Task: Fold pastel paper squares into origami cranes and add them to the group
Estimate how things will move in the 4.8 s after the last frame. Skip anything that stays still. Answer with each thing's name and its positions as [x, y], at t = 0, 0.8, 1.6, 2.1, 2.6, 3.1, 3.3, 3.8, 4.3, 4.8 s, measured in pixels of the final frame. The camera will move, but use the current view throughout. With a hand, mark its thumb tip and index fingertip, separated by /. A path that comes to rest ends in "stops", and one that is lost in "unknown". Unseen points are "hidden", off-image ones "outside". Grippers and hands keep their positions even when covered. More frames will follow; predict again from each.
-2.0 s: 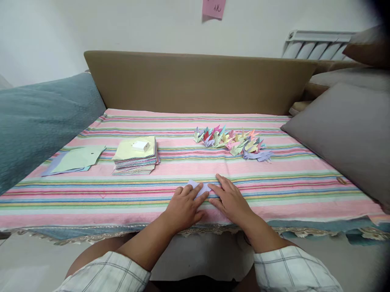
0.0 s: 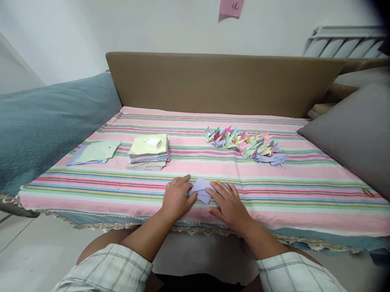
right hand: [207, 210]/[206, 190] [204, 203]/[203, 186] [201, 206]/[203, 186] [201, 204]/[203, 186] [201, 204]/[203, 185] [202, 199]/[202, 185] [206, 184]/[205, 187] [201, 190]/[202, 185] [203, 185]/[202, 184] [203, 185]/[201, 184]

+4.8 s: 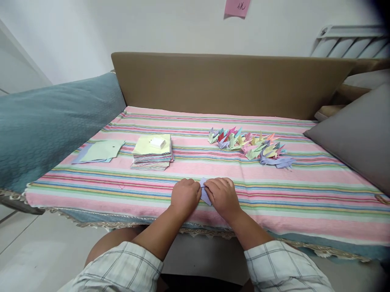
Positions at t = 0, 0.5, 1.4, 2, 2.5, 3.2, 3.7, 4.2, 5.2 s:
lavender origami paper: [204, 191] [202, 191] [203, 191] [202, 191] [209, 191] [212, 187] stops
left hand: [199, 187]/[197, 192] [196, 188]/[201, 189] [196, 189]/[201, 190] [183, 189]/[187, 192] [209, 218]/[210, 193] [212, 217]/[215, 194] stops
right hand: [206, 187]/[204, 185] [206, 187]/[203, 187] [207, 187]/[205, 189] [207, 188]/[204, 189] [216, 188]/[212, 185] [228, 180]/[226, 184] [222, 186]/[225, 189] [229, 184]/[226, 188] [223, 182]/[227, 186]

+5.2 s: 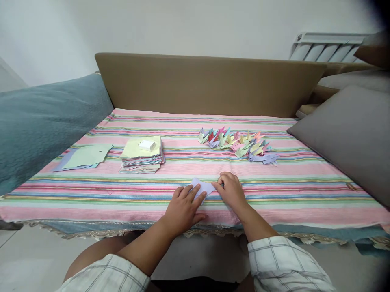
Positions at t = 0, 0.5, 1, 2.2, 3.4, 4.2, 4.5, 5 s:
right hand: [214, 182]/[219, 185] [204, 197]/[203, 182] [208, 198]/[212, 177] [199, 206]/[201, 184] [223, 190]/[226, 185] [205, 204]/[207, 182] [208, 207]/[209, 184] [220, 194]/[223, 185]

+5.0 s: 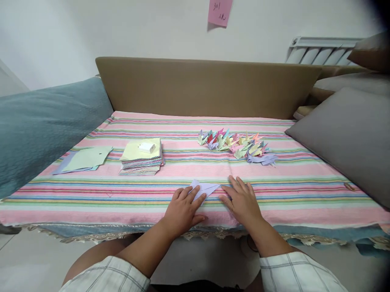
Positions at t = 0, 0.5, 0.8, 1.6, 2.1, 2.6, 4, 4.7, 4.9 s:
left hand: [205, 218]/[206, 195] [203, 219]/[206, 196] [195, 220]/[197, 197] [199, 217]/[203, 196] [195, 195]/[199, 196] [191, 188]/[187, 174] [193, 192]/[196, 190] [197, 204]/[195, 200] [197, 203]/[197, 196]
right hand: [220, 195]/[222, 187] [203, 214]/[203, 190] [204, 212]/[203, 190] [204, 209]/[202, 187] [207, 199]/[202, 190] [204, 189]/[203, 184] [202, 195]/[199, 186] stops

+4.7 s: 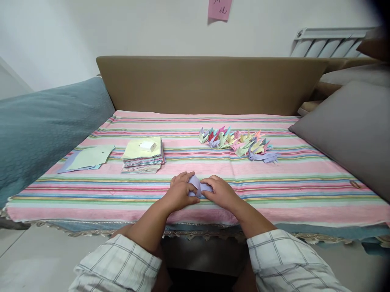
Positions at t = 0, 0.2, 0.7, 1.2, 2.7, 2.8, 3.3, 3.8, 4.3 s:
left hand: [198, 202]/[196, 198] [198, 201]/[198, 194] [199, 201]/[200, 179] [199, 200]/[200, 178] [205, 196]/[205, 185] [204, 195]/[203, 184] [203, 193]/[199, 186] [202, 193]/[203, 184] [201, 193]/[203, 181]
right hand: [204, 191]/[199, 183] [203, 192]/[198, 184] [204, 192]/[199, 183] [204, 191]/[199, 184] [210, 183]/[209, 176] [210, 183]/[208, 177] [209, 179]/[207, 180] [209, 185]/[203, 186] [207, 187]/[204, 187]

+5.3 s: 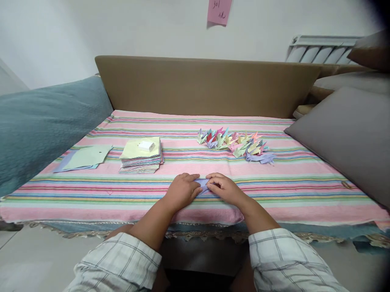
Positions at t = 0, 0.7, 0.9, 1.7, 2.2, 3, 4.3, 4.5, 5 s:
left hand: [202, 189]/[200, 188] [198, 188]/[199, 188] [199, 188]/[200, 189] [196, 190]/[190, 192] [191, 191]/[185, 191] [187, 202]/[197, 199] [191, 208]/[203, 195] stops
right hand: [209, 185]/[207, 188] [206, 186]/[208, 190] [203, 187]/[203, 188] [201, 189]/[203, 191] [201, 191]/[203, 192] [201, 192]/[203, 193] [209, 187]/[211, 192] stops

